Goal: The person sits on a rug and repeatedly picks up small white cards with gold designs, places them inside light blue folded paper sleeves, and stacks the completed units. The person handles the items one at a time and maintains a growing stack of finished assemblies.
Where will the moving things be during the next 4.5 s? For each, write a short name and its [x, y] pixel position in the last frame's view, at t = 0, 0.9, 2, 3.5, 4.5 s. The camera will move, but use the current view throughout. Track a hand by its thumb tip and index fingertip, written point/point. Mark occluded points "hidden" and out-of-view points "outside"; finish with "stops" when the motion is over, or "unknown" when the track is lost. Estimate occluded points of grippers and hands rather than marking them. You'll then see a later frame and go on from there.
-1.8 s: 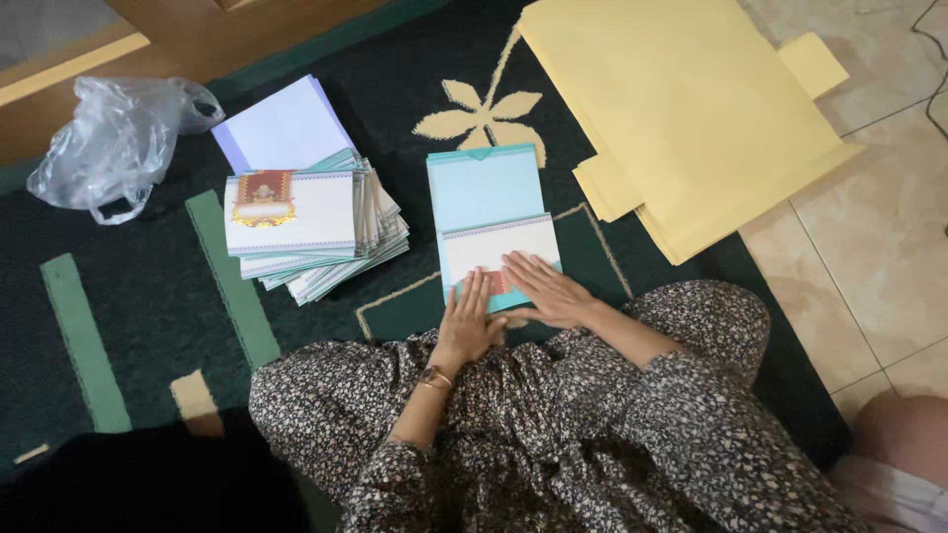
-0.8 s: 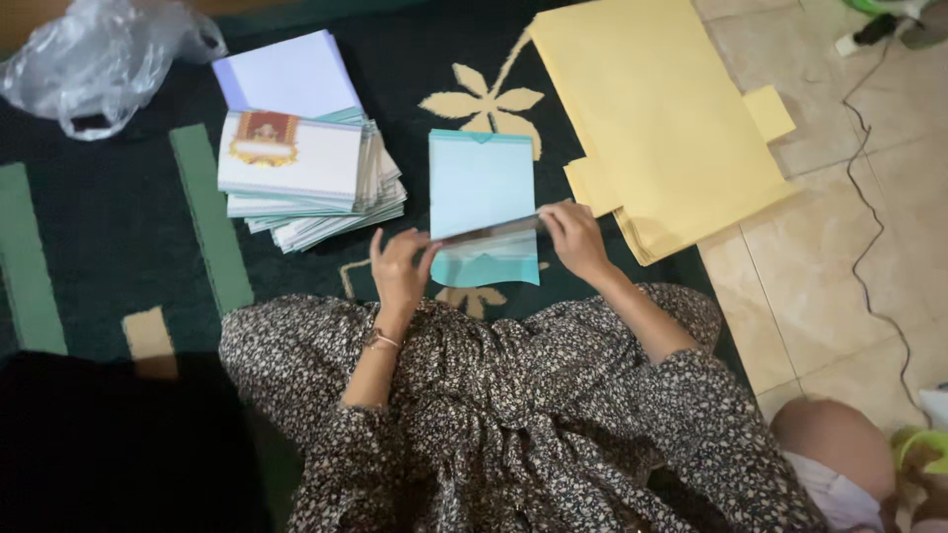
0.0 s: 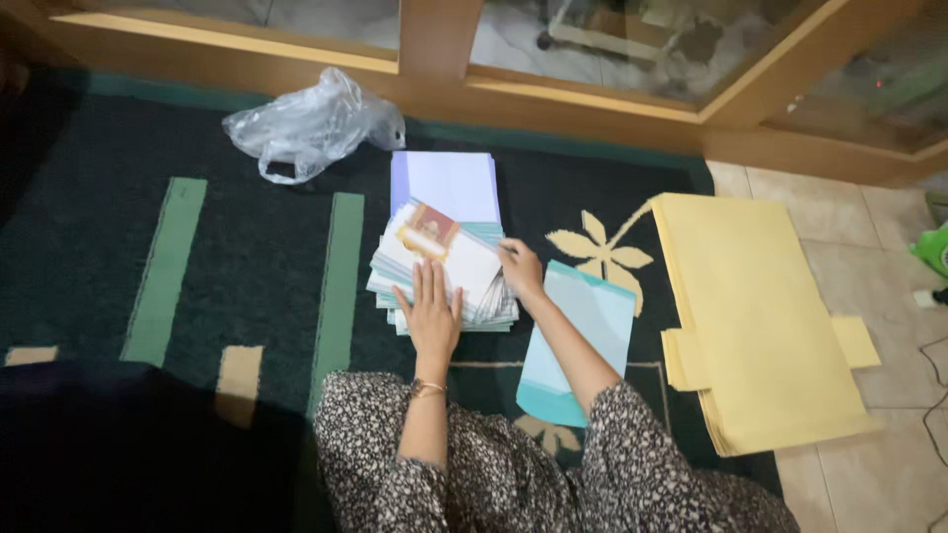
white and teal card with gold emblem: [581, 335] [576, 343] [569, 351] [578, 363] [578, 371]
left hand: [461, 289]/[439, 263] [574, 370]/[542, 337] [532, 345]/[520, 322] [565, 368]/[570, 334] [523, 429]/[537, 353]
right hand: [498, 251]/[499, 240] [592, 373]/[624, 368] [599, 365]/[619, 358] [574, 366]/[604, 340] [570, 434]/[580, 377]

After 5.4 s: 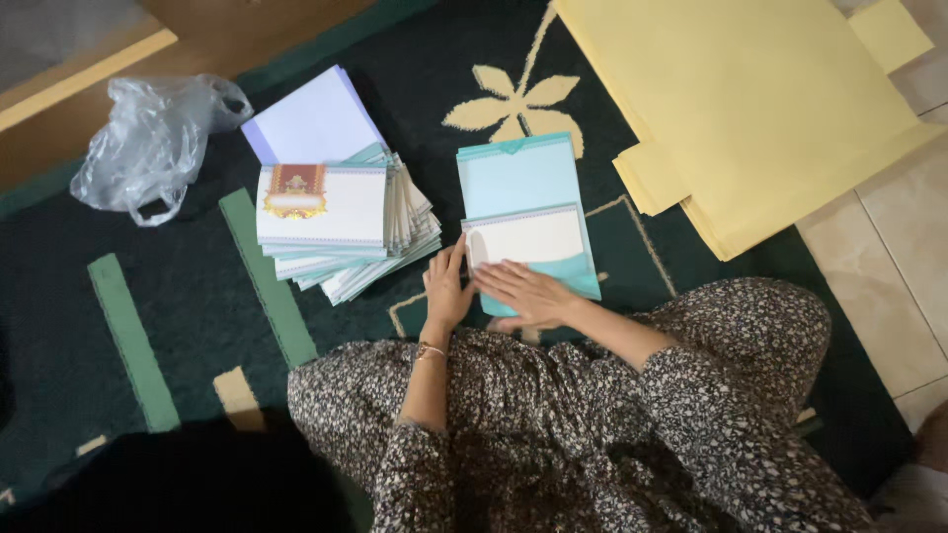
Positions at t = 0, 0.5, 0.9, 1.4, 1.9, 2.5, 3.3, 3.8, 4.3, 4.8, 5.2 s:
white and teal card with gold emblem: [527, 255] [526, 253] [528, 251] [488, 270] [316, 211] [322, 215] [311, 214] stops
white and teal card with gold emblem: [517, 179] [517, 179] [517, 179] [517, 179] [517, 179] [517, 179] [521, 229] [523, 230] [524, 254] [518, 229] [526, 253]
left hand: [480, 284]/[463, 236] [480, 288]/[464, 238] [479, 298]/[471, 247] [425, 259]/[417, 258] [359, 247]/[333, 221] [376, 246]/[355, 222] [521, 257]/[463, 242] [482, 262]/[454, 232] [468, 276]/[439, 237] [458, 258]/[432, 226] [485, 241]/[484, 216]
right hand: [494, 331]/[474, 283] [574, 304]/[549, 277] [572, 279]/[557, 271] [546, 226]/[540, 219] [372, 166]/[369, 156] [500, 221]/[534, 188] [526, 250]/[579, 214] [515, 254]/[561, 211] [568, 190]/[609, 178] [565, 209]/[565, 196] [574, 253]/[547, 253]

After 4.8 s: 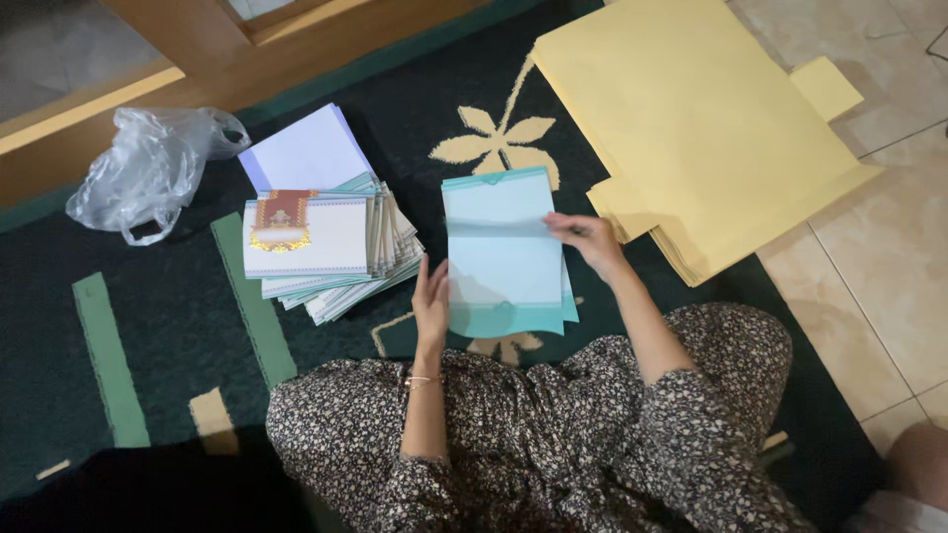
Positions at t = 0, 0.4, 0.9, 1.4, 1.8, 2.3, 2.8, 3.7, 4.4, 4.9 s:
white and teal card with gold emblem: [504, 255] [510, 277] [506, 272] [505, 279] [501, 280] [505, 281] [506, 277] [507, 262] [507, 264] [505, 233]
left hand: [446, 283]/[422, 252] [473, 267]/[472, 244] [494, 283]/[483, 248] [494, 284]/[469, 245] [476, 300]/[459, 265] [492, 311]/[462, 271] [489, 341]/[463, 269] [485, 293]/[467, 277] [466, 304]/[431, 260] [468, 291]/[476, 298]
right hand: [548, 238]/[547, 226] [556, 280]/[531, 280] [500, 312]/[475, 260] [512, 279]/[531, 242] [535, 352]/[509, 296] [536, 307]/[540, 303] [551, 330]/[535, 293] [556, 264]/[552, 267] [548, 266]/[538, 258] [542, 193]/[553, 155]

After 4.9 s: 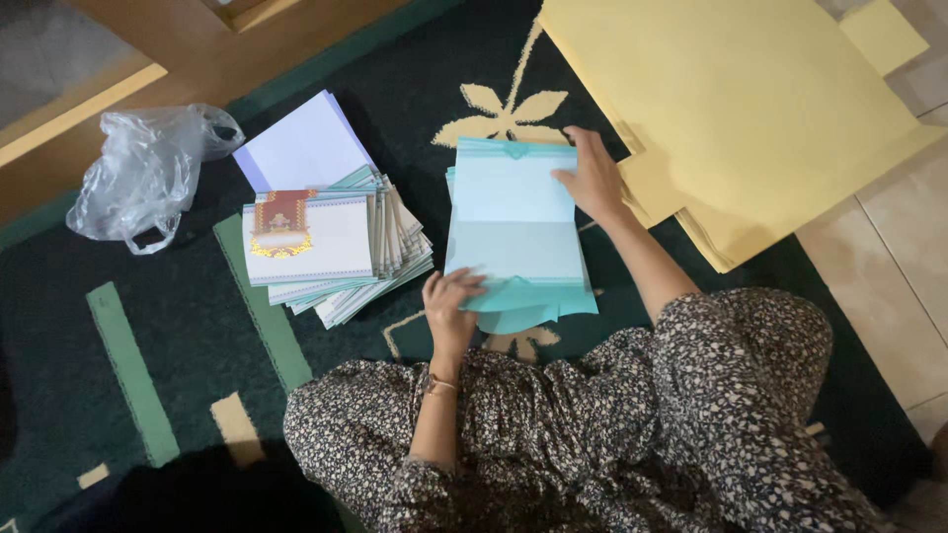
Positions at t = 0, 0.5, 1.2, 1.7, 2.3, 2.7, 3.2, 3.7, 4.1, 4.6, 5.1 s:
white and teal card with gold emblem: [514, 227] [536, 254] [527, 279] [529, 275] [531, 284] [530, 280] [531, 285] [549, 285] [550, 281] [538, 287] [385, 208]
left hand: [477, 286]/[485, 293] [492, 320]/[502, 323] [502, 326]/[504, 322] [509, 336]/[513, 303] [516, 312]/[509, 288] [508, 311]/[502, 273] [503, 322]/[488, 276] [515, 337]/[526, 310] [517, 332]/[532, 313] [505, 333]/[521, 314] [352, 299]/[290, 311]
right hand: [554, 174]/[565, 131] [567, 193]/[607, 162] [537, 259]/[541, 267] [497, 299]/[481, 261] [577, 249]/[575, 213] [536, 370]/[505, 327] [603, 347]/[571, 315] [612, 326]/[593, 306] [622, 308]/[612, 291] [602, 309]/[592, 289] [449, 169]/[462, 179]

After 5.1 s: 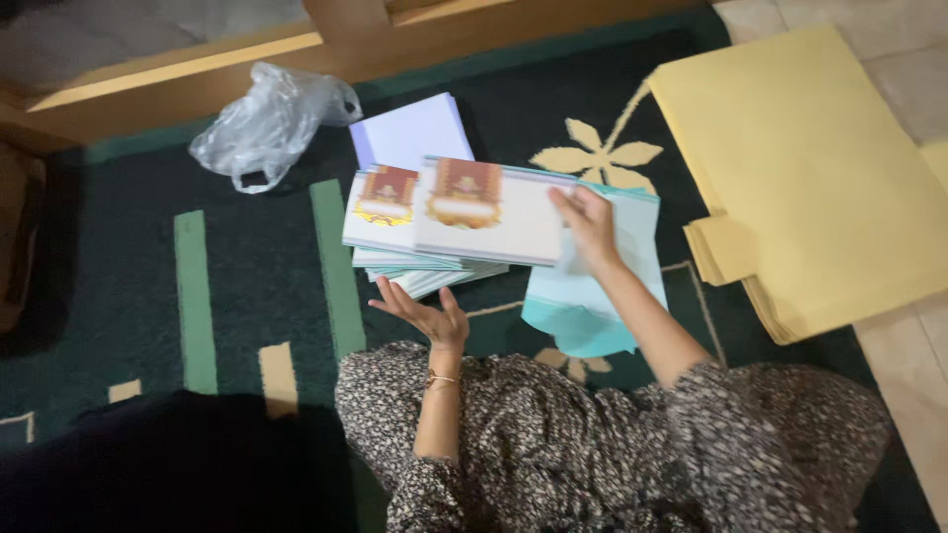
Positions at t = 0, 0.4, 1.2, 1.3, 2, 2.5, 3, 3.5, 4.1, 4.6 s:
white and teal card with gold emblem: [493, 213] [410, 216] [403, 222] stops
white and teal card with gold emblem: [595, 274] [595, 274] [590, 271] [591, 271] [583, 290] [585, 292] [588, 295] stops
left hand: [447, 286]/[393, 281] [460, 254]/[432, 231] [578, 333]/[563, 286] [580, 330]/[563, 284] [548, 321]/[545, 308] [587, 279]/[584, 248] [559, 282]/[546, 249] [553, 289]/[542, 254] [602, 377]/[597, 327] [571, 369]/[567, 319]
right hand: [557, 194]/[565, 205] [464, 198]/[472, 200] [674, 197]/[664, 208] [681, 200]/[676, 215] [589, 285]/[591, 245] [583, 287]/[591, 249] [603, 352]/[616, 295] [605, 359]/[601, 328] [617, 325]/[619, 300] [609, 375]/[601, 326]

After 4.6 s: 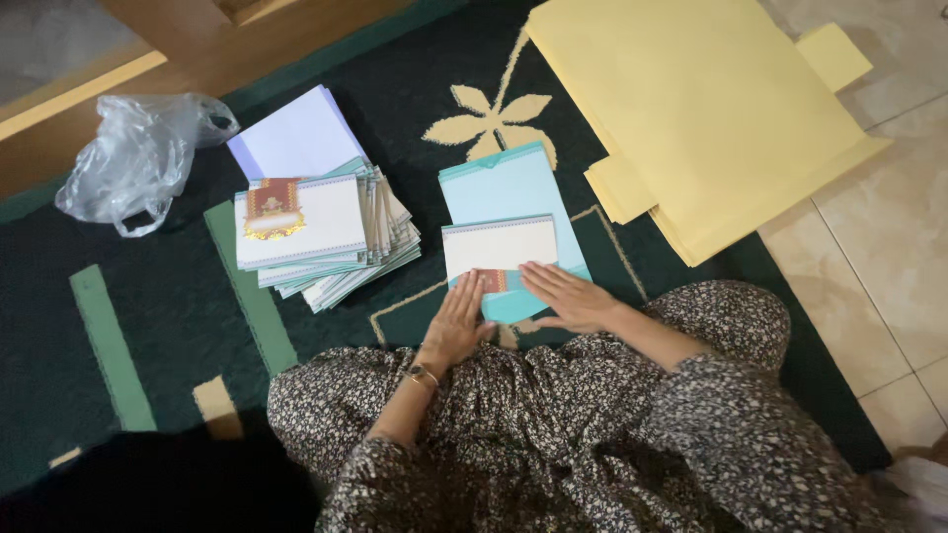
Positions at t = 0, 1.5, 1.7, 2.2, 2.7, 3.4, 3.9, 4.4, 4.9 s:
white and teal card with gold emblem: [501, 256] [317, 209] [303, 216] [292, 215] stops
white and teal card with gold emblem: [501, 194] [501, 194] [501, 194] [494, 225] [508, 230] [508, 227] [497, 248] stops
left hand: [499, 327]/[485, 280] [358, 261]/[298, 254] [365, 244]/[331, 226] [442, 256]/[423, 230] [502, 247]/[463, 238] [458, 246]/[453, 240] [435, 261]/[427, 240] [497, 248]/[481, 220] [497, 252]/[470, 223]
right hand: [533, 324]/[517, 279] [376, 168]/[379, 154] [364, 194]/[372, 172] [511, 236]/[549, 195] [515, 257]/[563, 217] [537, 183]/[573, 136] [560, 251]/[541, 251] [522, 271]/[519, 250] [504, 242]/[507, 208]

